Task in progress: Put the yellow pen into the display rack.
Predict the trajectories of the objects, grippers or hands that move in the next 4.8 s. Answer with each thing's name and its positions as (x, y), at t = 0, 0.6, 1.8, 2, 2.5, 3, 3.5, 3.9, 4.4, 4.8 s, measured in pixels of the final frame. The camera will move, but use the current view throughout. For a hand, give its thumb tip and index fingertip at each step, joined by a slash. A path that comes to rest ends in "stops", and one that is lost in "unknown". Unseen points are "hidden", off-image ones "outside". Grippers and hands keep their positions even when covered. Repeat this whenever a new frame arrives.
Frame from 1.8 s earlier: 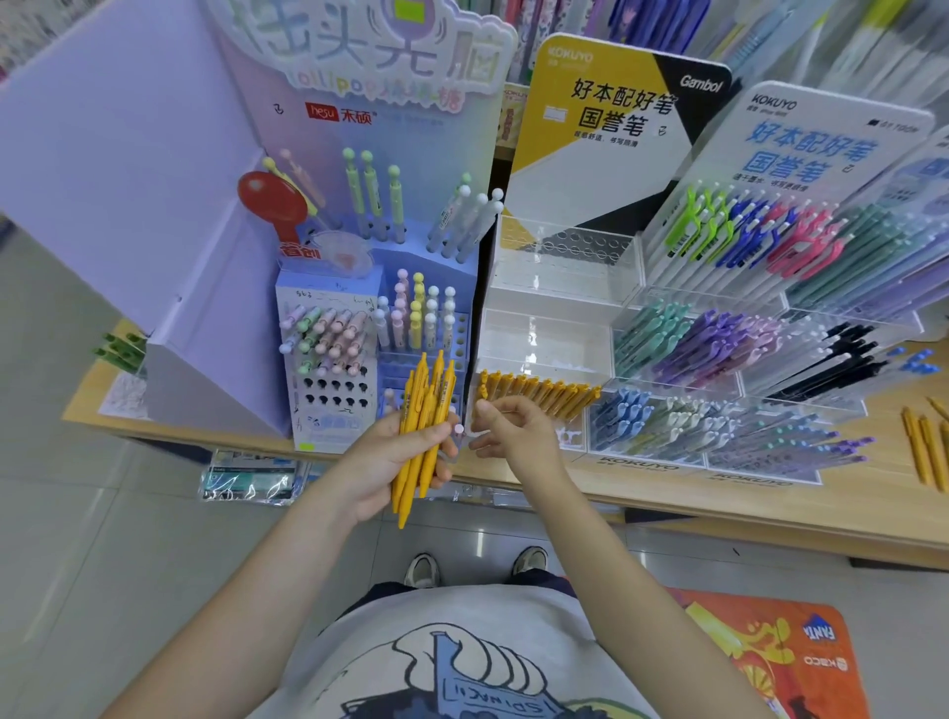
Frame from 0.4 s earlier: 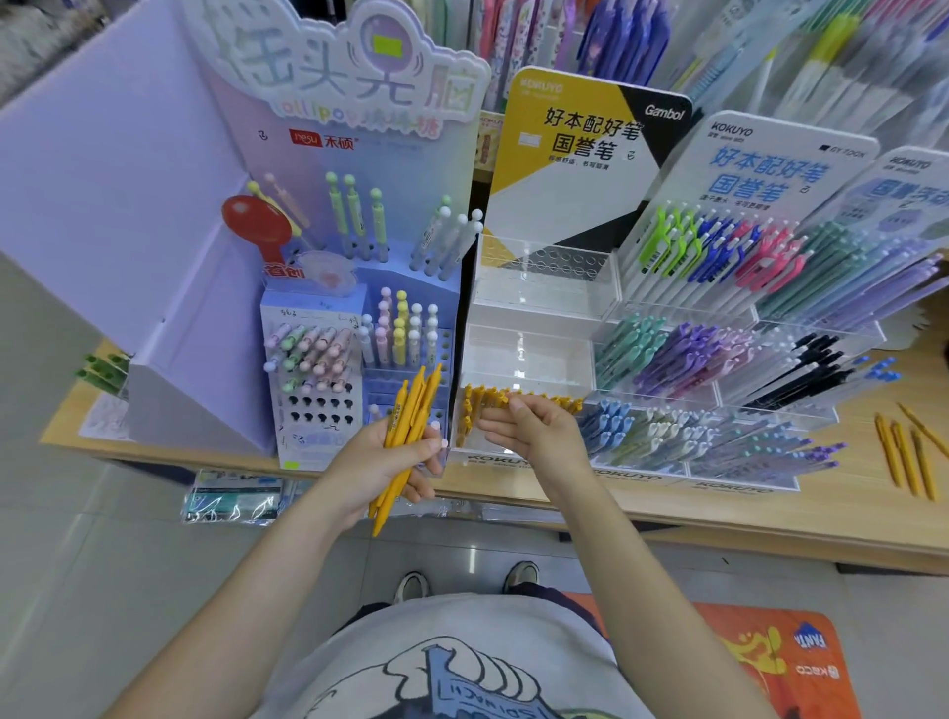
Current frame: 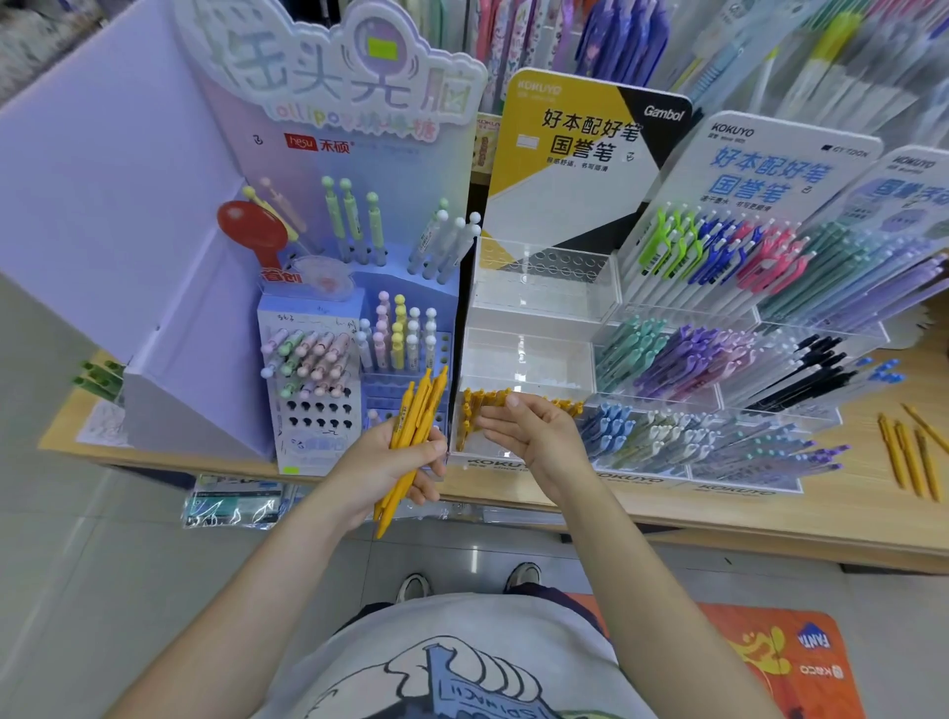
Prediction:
bunch of yellow pens: (409, 445) (411, 441) (410, 427) (409, 431) (408, 437) (442, 451) (443, 437) (439, 428) (425, 423) (420, 433)
yellow pen: hidden hidden (521, 418) (501, 425) (478, 427) hidden hidden hidden hidden hidden
yellow pen: hidden hidden hidden hidden hidden (468, 443) (501, 418) (511, 403) (514, 405) (499, 418)
left hand: (443, 444)/(443, 446) (445, 440)/(447, 442) (448, 414)/(447, 422) (439, 425)/(451, 414) (438, 423)/(449, 417) (470, 447)/(482, 446) (482, 431)/(481, 438) (477, 409)/(479, 426) (458, 394)/(467, 412) (450, 401)/(463, 423)
right hand: (507, 396)/(498, 400) (484, 415)/(483, 417) (548, 404)/(539, 397) (516, 418)/(511, 414) (479, 429)/(483, 421) (501, 400)/(484, 406) (527, 395)/(522, 396) (545, 387)/(544, 388) (531, 401)/(535, 401) (507, 419)/(509, 415)

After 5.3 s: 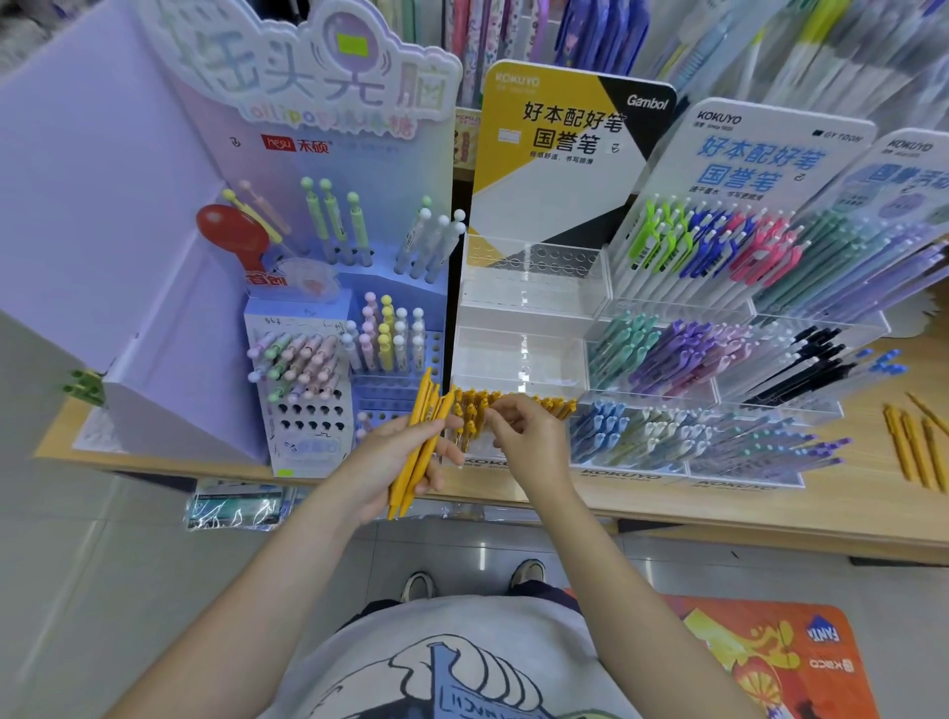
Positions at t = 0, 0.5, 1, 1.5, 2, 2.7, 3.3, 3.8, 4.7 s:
bunch of yellow pens: (418, 442) (435, 447) (433, 435) (405, 438) (413, 435) (431, 435) (441, 419) (437, 427) (486, 434)
yellow pen: hidden (453, 443) (510, 417) (503, 432) (490, 434) hidden hidden hidden hidden
yellow pen: hidden hidden hidden hidden hidden (459, 419) (537, 409) (517, 416) hidden
left hand: (443, 420)/(464, 426) (464, 435)/(467, 430) (463, 419)/(470, 422) (431, 426)/(432, 433) (434, 419)/(444, 425) (453, 429)/(458, 442) (450, 409)/(455, 411) (446, 410)/(451, 412) (498, 422)/(503, 417)
right hand: (487, 412)/(487, 412) (485, 412)/(479, 420) (546, 394)/(531, 389) (514, 429)/(511, 415) (493, 431)/(491, 418) (492, 405)/(482, 411) (552, 401)/(553, 398) (524, 409)/(526, 404) (512, 392)/(503, 394)

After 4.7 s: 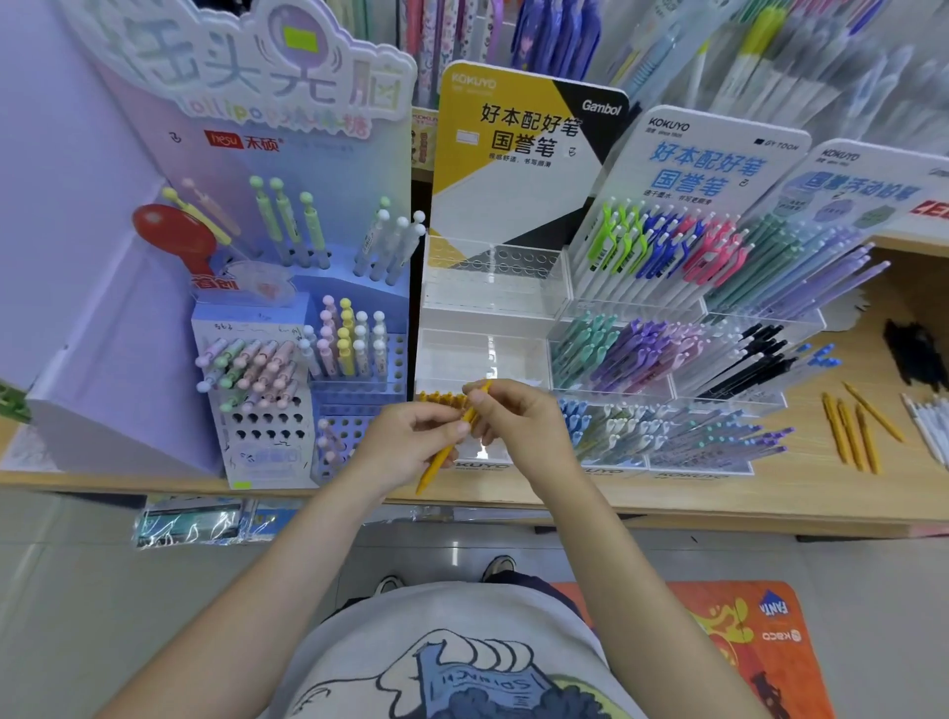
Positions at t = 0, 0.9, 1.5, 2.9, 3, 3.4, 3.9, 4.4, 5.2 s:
small bunch of yellow pens: (853, 430) (853, 430) (853, 430) (870, 429) (868, 431) (871, 432) (895, 426) (926, 424) (572, 449)
left hand: (464, 425)/(468, 419) (440, 456)/(434, 399) (439, 446)/(437, 393) (860, 424)/(829, 410) (853, 425)/(827, 412) (867, 432)/(853, 428) (903, 428)/(896, 434) (928, 419)/(915, 428) (589, 454)/(591, 451)
right hand: (477, 394)/(468, 397) (467, 431)/(466, 416) (465, 427)/(465, 421) (889, 430)/(885, 420) (895, 436)/(889, 432) (872, 441)/(866, 439) (889, 438)/(879, 433) (921, 434)/(921, 439) (625, 410)/(621, 407)

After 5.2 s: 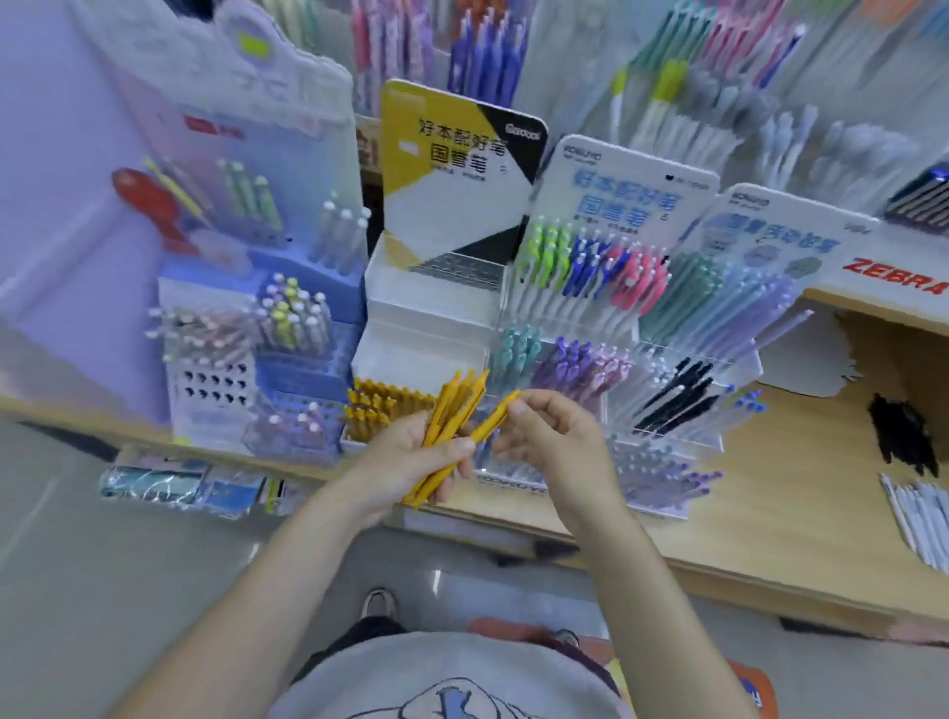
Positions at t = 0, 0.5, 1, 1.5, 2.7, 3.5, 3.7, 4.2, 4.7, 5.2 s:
small bunch of yellow pens: (446, 433) (289, 456) (294, 444) (306, 427) (340, 419) (319, 429) (325, 426) (330, 406) (330, 426) (332, 430)
yellow pen: (470, 443) (428, 399) (402, 412) (394, 406) hidden hidden hidden hidden hidden hidden
yellow pen: hidden hidden hidden hidden (428, 410) (390, 425) hidden hidden hidden hidden
yellow pen: hidden hidden hidden hidden hidden hidden hidden (444, 402) (415, 409) (408, 416)
yellow pen: hidden hidden hidden hidden hidden hidden hidden (342, 410) (344, 431) (345, 435)
left hand: (469, 444)/(470, 441) (350, 446)/(342, 461) (335, 428)/(348, 433) (344, 421)/(363, 416) (364, 419)/(378, 422) (343, 426)/(358, 435) (353, 424)/(367, 431) (341, 409)/(361, 426) (349, 419)/(361, 426) (354, 421)/(365, 427)
right hand: (509, 407)/(508, 405) (465, 383)/(461, 376) (415, 406)/(413, 397) (403, 396)/(402, 392) (442, 398)/(445, 392) (396, 422)/(395, 412) (406, 408)/(403, 402) (465, 379)/(462, 377) (426, 397)/(425, 383) (419, 408)/(420, 400)

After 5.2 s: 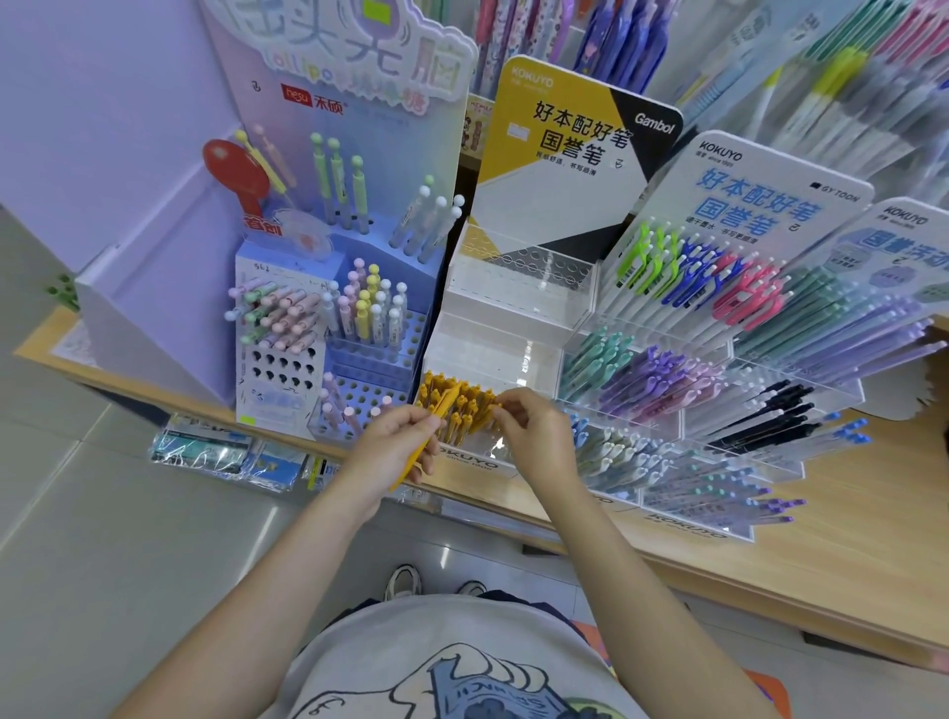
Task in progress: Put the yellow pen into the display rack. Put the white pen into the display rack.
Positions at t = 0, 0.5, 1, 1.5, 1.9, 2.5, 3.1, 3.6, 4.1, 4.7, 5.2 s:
yellow pen: (424, 434) (442, 434) (516, 423) (491, 421) (485, 423) (488, 422) (473, 424) hidden hidden hidden hidden
pile of white pens: outside outside outside outside outside outside outside outside outside outside (939, 544)
left hand: (434, 420)/(444, 427) (447, 424)/(457, 433) (447, 439)/(434, 402) (438, 445)/(425, 391) (436, 445)/(432, 393) (437, 442)/(433, 391) (437, 438)/(433, 391) (536, 426)/(523, 401) outside/(912, 552) outside outside/(922, 518)
right hand: (496, 410)/(496, 401) (497, 401)/(492, 403) (542, 406)/(539, 404) (506, 414)/(505, 403) (499, 415)/(500, 402) (500, 414)/(502, 404) (482, 421)/(480, 419) (592, 443)/(589, 436) outside outside outside

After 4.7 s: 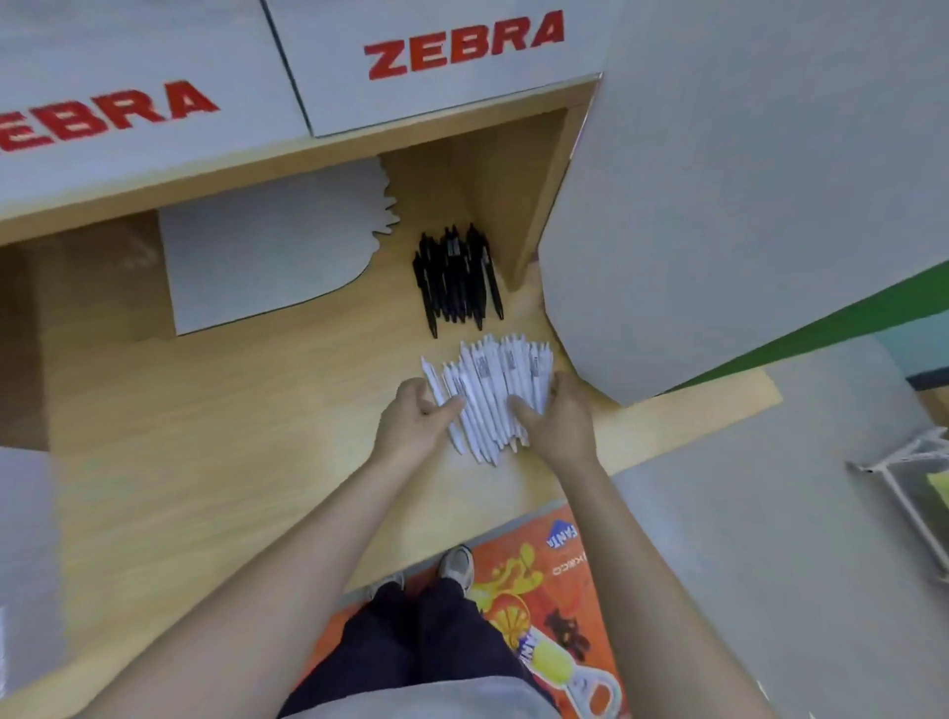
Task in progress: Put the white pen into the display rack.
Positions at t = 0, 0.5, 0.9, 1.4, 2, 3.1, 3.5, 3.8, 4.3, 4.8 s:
pile of white pens: (488, 394) (435, 408) (306, 453) (281, 462) stops
bunch of white pens: hidden hidden hidden hidden (267, 457) (254, 414) (221, 428) (183, 457) (7, 610) outside
white pen: hidden hidden hidden hidden hidden hidden (271, 447) (356, 438) (61, 588) outside
left hand: (459, 395)/(424, 384) (418, 412)/(389, 401) (289, 457)/(278, 451) (223, 482)/(233, 475) (246, 445)/(283, 432) (286, 385)/(289, 381) (237, 389)/(244, 392) (220, 424)/(224, 433) (78, 579)/(74, 567) outside
right hand: (509, 401)/(537, 397) (437, 408)/(459, 393) (297, 452)/(325, 428) (291, 450)/(292, 445) (247, 448)/(244, 450) (332, 395)/(322, 396) (324, 455)/(319, 441) (398, 439)/(386, 426) (91, 638)/(103, 610) outside

